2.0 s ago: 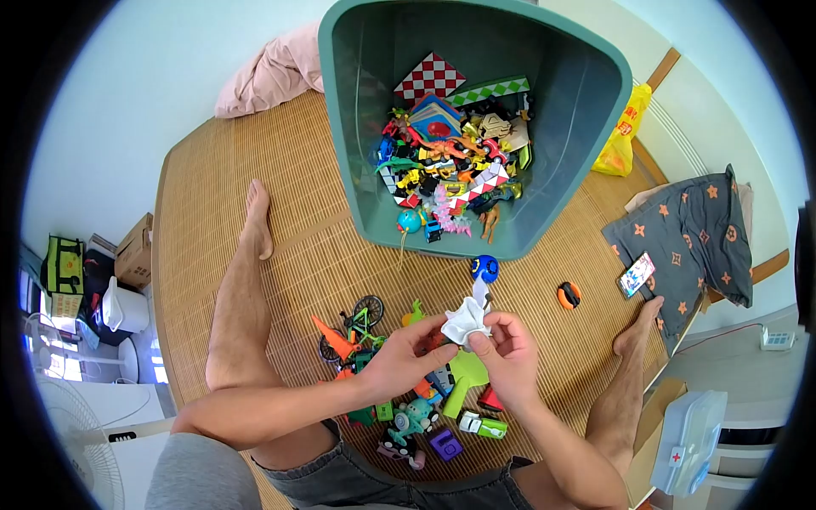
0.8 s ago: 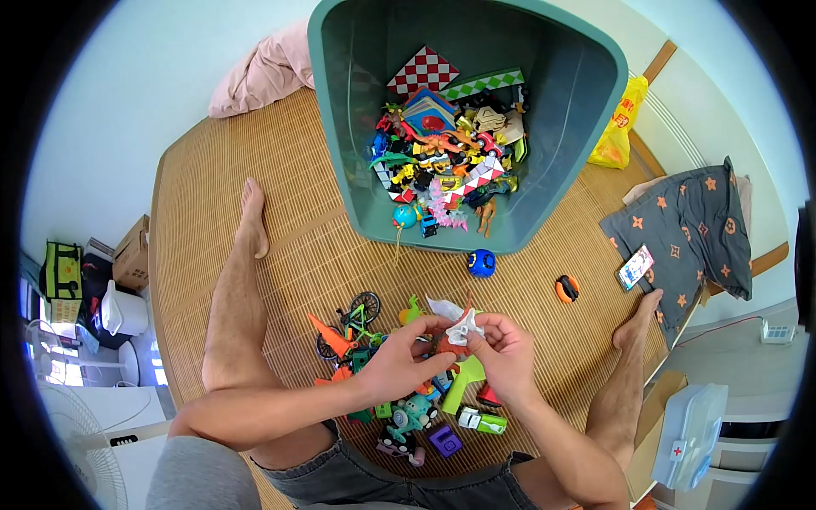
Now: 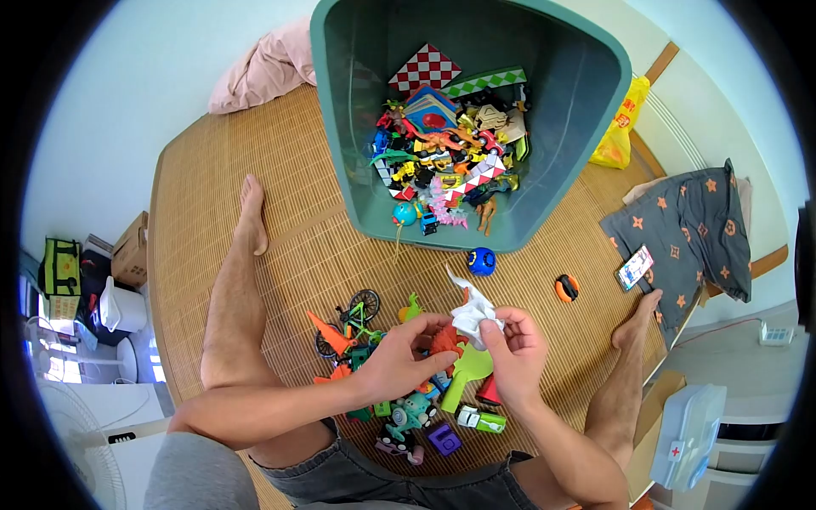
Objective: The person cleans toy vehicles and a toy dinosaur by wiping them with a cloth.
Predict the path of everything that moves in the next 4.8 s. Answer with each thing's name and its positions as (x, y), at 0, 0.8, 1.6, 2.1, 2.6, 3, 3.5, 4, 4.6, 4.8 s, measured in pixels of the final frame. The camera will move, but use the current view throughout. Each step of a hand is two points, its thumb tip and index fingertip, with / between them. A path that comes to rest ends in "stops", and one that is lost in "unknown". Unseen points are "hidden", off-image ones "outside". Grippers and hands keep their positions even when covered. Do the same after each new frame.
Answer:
white wipe cloth: (473, 315) (461, 325) (466, 308) (457, 308) (454, 313) (456, 311) (457, 316) (459, 320) (464, 320) (454, 329)
red-orange toy dinosaur: (445, 342) (442, 352) (443, 345) (445, 356) (436, 356) (443, 359) (438, 350) (438, 352) (427, 328) (429, 323)
left hand: (453, 356)/(451, 324) (455, 362)/(454, 327) (450, 355)/(448, 322) (453, 358)/(459, 361) (453, 369)/(448, 352) (453, 346)/(458, 333) (453, 363)/(443, 330) (447, 334)/(452, 326) (437, 329)/(433, 316) (438, 331)/(434, 316)
right hand: (483, 326)/(489, 315) (468, 338)/(474, 324) (474, 329)/(480, 322) (470, 330)/(477, 322) (464, 339)/(474, 332) (465, 333)/(475, 326) (462, 340)/(471, 334) (463, 339)/(469, 332) (474, 331)/(480, 321) (450, 356)/(455, 344)

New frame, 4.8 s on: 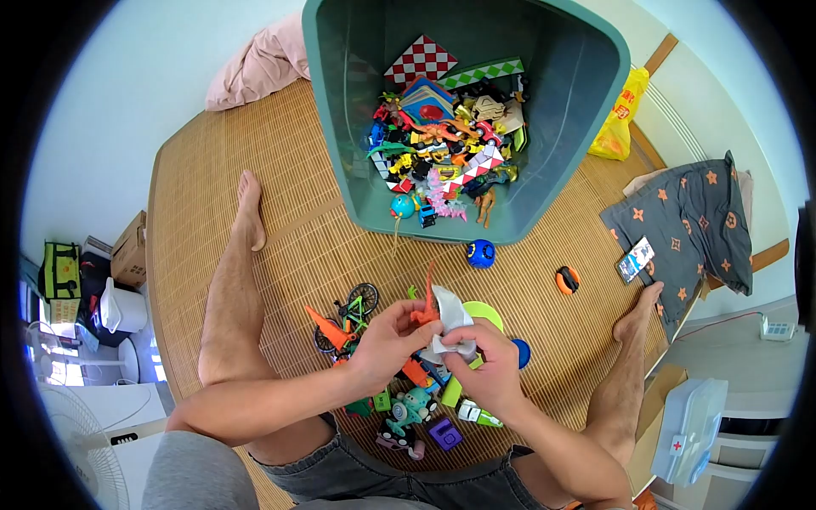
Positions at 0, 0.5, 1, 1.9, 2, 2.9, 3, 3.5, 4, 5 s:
white wipe cloth: (453, 323) (450, 324) (473, 310) (463, 316) (464, 316) (464, 316) (467, 313) (470, 309) (463, 317) (479, 310)
left hand: (436, 325)/(433, 310) (430, 312)/(432, 313) (414, 298)/(434, 300) (442, 321)/(453, 313) (444, 323)/(455, 314) (439, 321)/(449, 312) (432, 314)/(442, 306) (418, 306)/(430, 300) (411, 303)/(433, 304) (444, 337)/(439, 308)
right hand: (449, 350)/(454, 338) (450, 354)/(452, 342) (473, 327)/(477, 318) (456, 346)/(458, 334) (456, 346)/(458, 334) (459, 341)/(462, 327) (460, 339)/(466, 326) (471, 322)/(475, 314) (465, 327)/(466, 317) (493, 311)/(492, 303)

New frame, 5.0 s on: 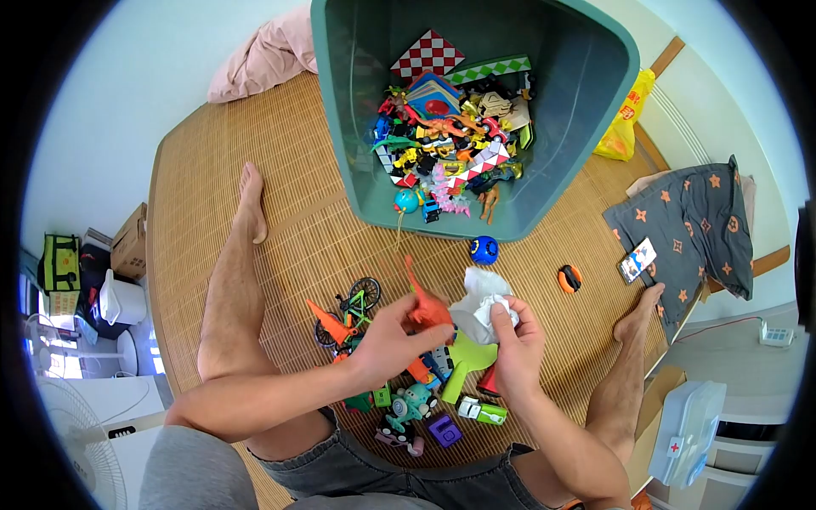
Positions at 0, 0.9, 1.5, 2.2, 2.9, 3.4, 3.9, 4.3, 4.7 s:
white wipe cloth: (483, 306) (481, 301) (518, 291) (503, 296) (489, 301) (482, 304) (470, 307) (470, 324) (468, 328)
red-orange toy dinosaur: (430, 309) (461, 323) (467, 352) (437, 349) (437, 349) (437, 349) hidden hidden hidden
blue toy bus: (431, 212) (431, 212) (431, 212) (431, 212) (428, 214) (418, 267) (407, 316) (402, 331) (408, 333)
left hand: (449, 332)/(443, 304) (466, 346)/(463, 308) (460, 371)/(469, 343) (449, 280)/(448, 263) (418, 242)/(421, 232) (426, 276)/(411, 279) (442, 324)/(445, 294) (454, 353)/(459, 307) (454, 353)/(456, 318)
right hand: (497, 308)/(496, 300) (502, 305)/(502, 299) (545, 290)/(543, 286) unknown

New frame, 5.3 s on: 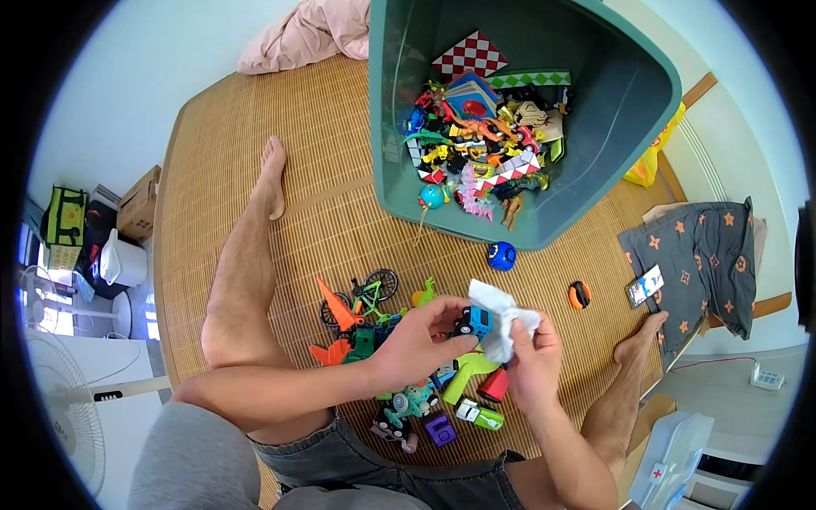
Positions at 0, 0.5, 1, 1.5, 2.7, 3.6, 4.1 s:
white wipe cloth: (501, 319) (487, 327) (486, 332) (500, 325) (490, 318) (489, 316) (495, 311)
left hand: (471, 343)/(473, 311) (469, 341)/(468, 314) (467, 331)/(471, 313) (467, 322)/(479, 319) (469, 342)/(471, 305) (468, 351)/(473, 316) (468, 351)/(474, 320)
right hand: (514, 322)/(513, 314) (487, 337)/(490, 323) (476, 342)/(483, 319) (515, 319)/(509, 317) (500, 329)/(496, 315) (483, 340)/(493, 313) (504, 326)/(509, 309)

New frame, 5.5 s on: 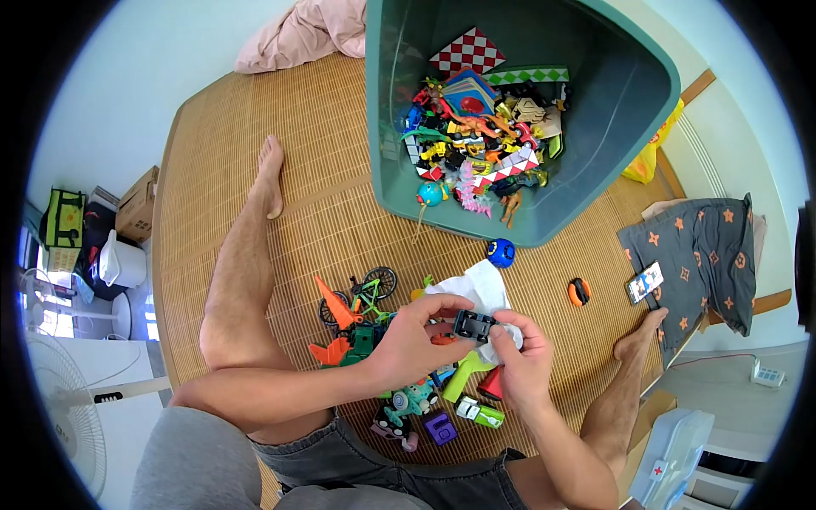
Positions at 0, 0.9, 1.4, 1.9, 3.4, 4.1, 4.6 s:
white wipe cloth: (482, 297) (487, 326) (498, 299) (483, 305) (480, 302) (484, 306) (480, 320)
blue toy bus: (473, 326) (473, 332) (475, 325) (470, 336) (464, 334) (466, 329) (459, 341)
left hand: (468, 344)/(468, 305) (469, 353)/(477, 316) (469, 346)/(471, 314) (467, 356)/(480, 322) (461, 356)/(472, 315) (470, 340)/(464, 312) (464, 362)/(474, 328)
right hand: (493, 331)/(494, 315) (493, 326)/(484, 306) (520, 317)/(509, 295) (489, 330)/(486, 304) (490, 330)/(490, 300) (485, 334)/(486, 310) (478, 333)/(474, 316)

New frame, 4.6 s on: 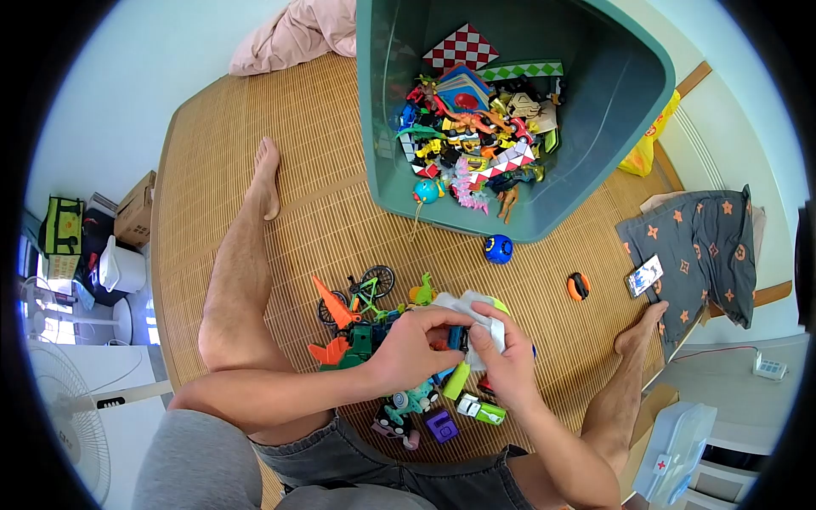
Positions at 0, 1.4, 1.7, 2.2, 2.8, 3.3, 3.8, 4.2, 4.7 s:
white wipe cloth: (477, 316) (477, 289) (478, 291) (478, 296) (481, 301) (479, 303) (471, 300) stops
blue toy bus: (456, 338) (475, 326) (474, 329) (464, 330) (465, 335) (462, 334) (456, 337) stops
left hand: (462, 359)/(471, 325) (467, 328)/(469, 311) (469, 337)/(470, 314) (469, 352)/(471, 316) (465, 356)/(469, 321) (463, 356)/(464, 321) (463, 354)/(462, 325) (462, 360)/(464, 326) (467, 360)/(469, 330)
right hand: (476, 329)/(472, 312) (504, 321)/(490, 303) (503, 322)/(489, 307) (491, 328)/(482, 301) (492, 337)/(483, 307) (486, 343)/(478, 308) (482, 333)/(473, 309) stops

